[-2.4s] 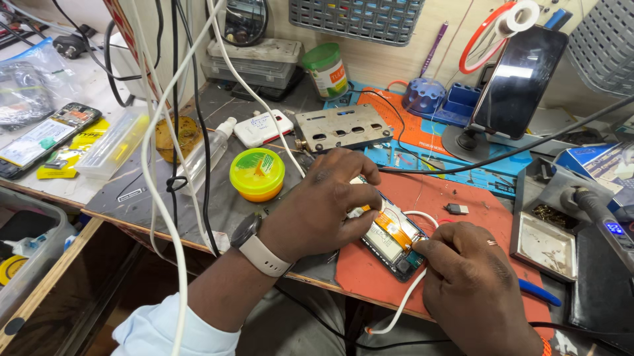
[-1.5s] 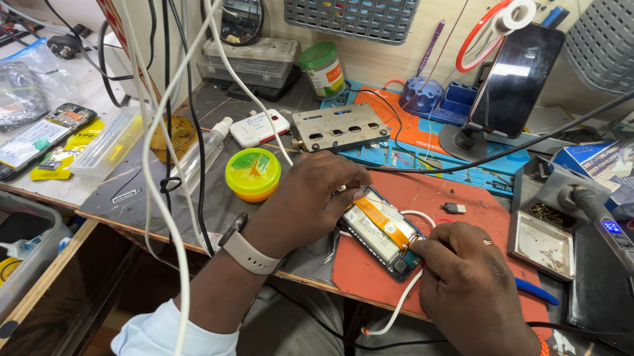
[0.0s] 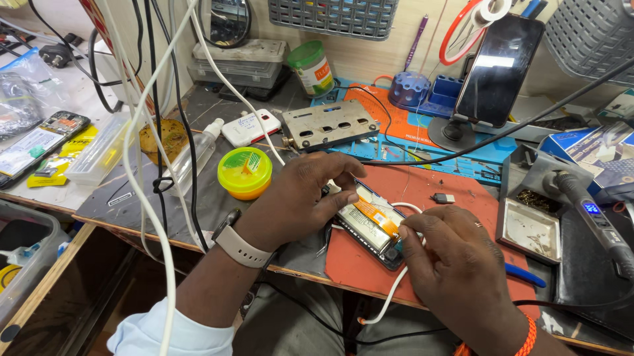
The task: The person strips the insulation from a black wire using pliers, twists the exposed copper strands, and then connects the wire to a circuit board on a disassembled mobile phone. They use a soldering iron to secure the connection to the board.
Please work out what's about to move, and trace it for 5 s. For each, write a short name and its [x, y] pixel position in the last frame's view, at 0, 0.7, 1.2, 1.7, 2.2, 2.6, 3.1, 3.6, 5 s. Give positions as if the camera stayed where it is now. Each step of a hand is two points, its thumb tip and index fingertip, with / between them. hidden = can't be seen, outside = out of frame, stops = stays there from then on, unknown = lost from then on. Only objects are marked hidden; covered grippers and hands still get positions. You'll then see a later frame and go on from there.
blue-handled cutting pliers: [521, 274] [521, 274] [521, 274] [521, 274] [521, 274] [521, 274] [521, 274] [521, 274] [467, 278]
left hand: [357, 199]/[358, 178] [353, 194]/[355, 174] [358, 201]/[360, 179] [354, 197]/[354, 174] [337, 161]/[332, 146] [310, 129]/[309, 113] [288, 245]/[279, 244] [287, 311]/[280, 303] [378, 139]/[386, 131]
right hand: [404, 233]/[409, 222] [413, 226]/[420, 221] [409, 234]/[413, 222] [410, 235]/[411, 225] [409, 229]/[414, 223] [408, 234]/[413, 229] [398, 251]/[433, 209] [392, 309]/[437, 217] [494, 318]/[493, 278]

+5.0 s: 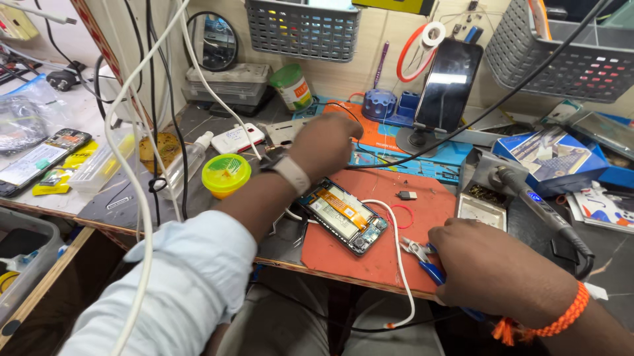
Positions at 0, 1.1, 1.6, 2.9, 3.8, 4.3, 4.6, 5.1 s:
blue-handled cutting pliers: [428, 263] [405, 223] [401, 221] [408, 210] [455, 191] [420, 202] [411, 200] [412, 202]
short thin black wire: hidden hidden hidden [411, 172] [416, 186] [407, 158] [421, 161] [422, 161]
left hand: [348, 143]/[356, 136] [290, 174]/[287, 170] [367, 152]/[372, 154] [391, 170]/[386, 164] [398, 196]/[398, 188] [391, 172]/[390, 166] [396, 179]/[395, 176] [394, 177]/[391, 171]
right hand: [447, 294]/[447, 260] [419, 254]/[426, 246] [416, 255]/[423, 248] [393, 209]/[409, 199] [429, 184]/[430, 187] [399, 199]/[413, 193] [394, 203]/[407, 196] [395, 203]/[406, 198]

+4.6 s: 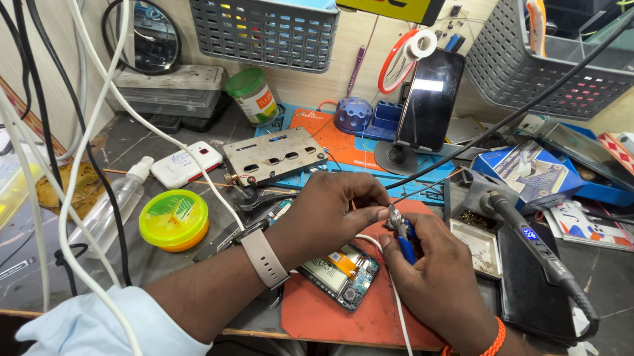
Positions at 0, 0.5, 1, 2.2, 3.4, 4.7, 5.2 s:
short thin black wire: [416, 192] [417, 192] [416, 193] [411, 203] [410, 205] [411, 215] [405, 210]
right hand: [383, 239]/[397, 228] [384, 239]/[396, 230] [384, 239]/[402, 244] [386, 242]/[404, 246] [385, 242]/[403, 248] [388, 240]/[401, 235] [387, 240]/[405, 242]

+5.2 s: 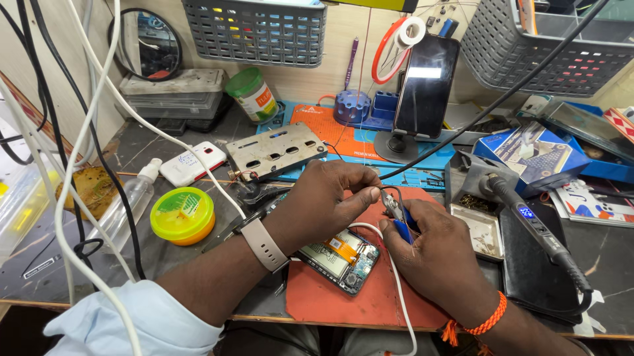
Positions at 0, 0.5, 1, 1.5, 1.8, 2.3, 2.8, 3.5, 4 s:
short thin black wire: [398, 193] [396, 190] [392, 191] [386, 188] [387, 178] [386, 162] [388, 156] [393, 158] [378, 183]
right hand: [383, 223]/[401, 224] [382, 224]/[396, 220] [384, 224]/[393, 217] [390, 223]/[398, 219] [386, 224]/[397, 217] [385, 224]/[396, 216] [384, 225]/[395, 212] [386, 224]/[396, 217] [387, 225]/[399, 219]

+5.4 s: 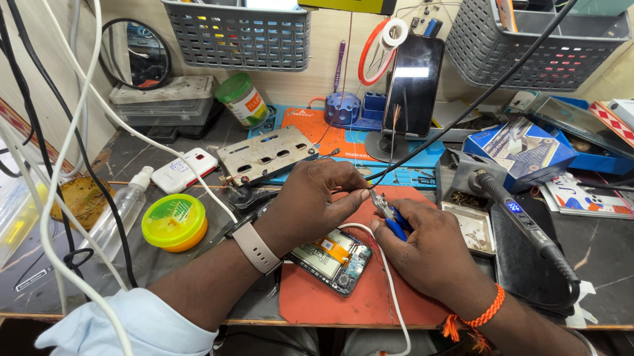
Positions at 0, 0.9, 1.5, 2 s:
short thin black wire: [390, 160] [402, 166] [389, 169] [391, 160]

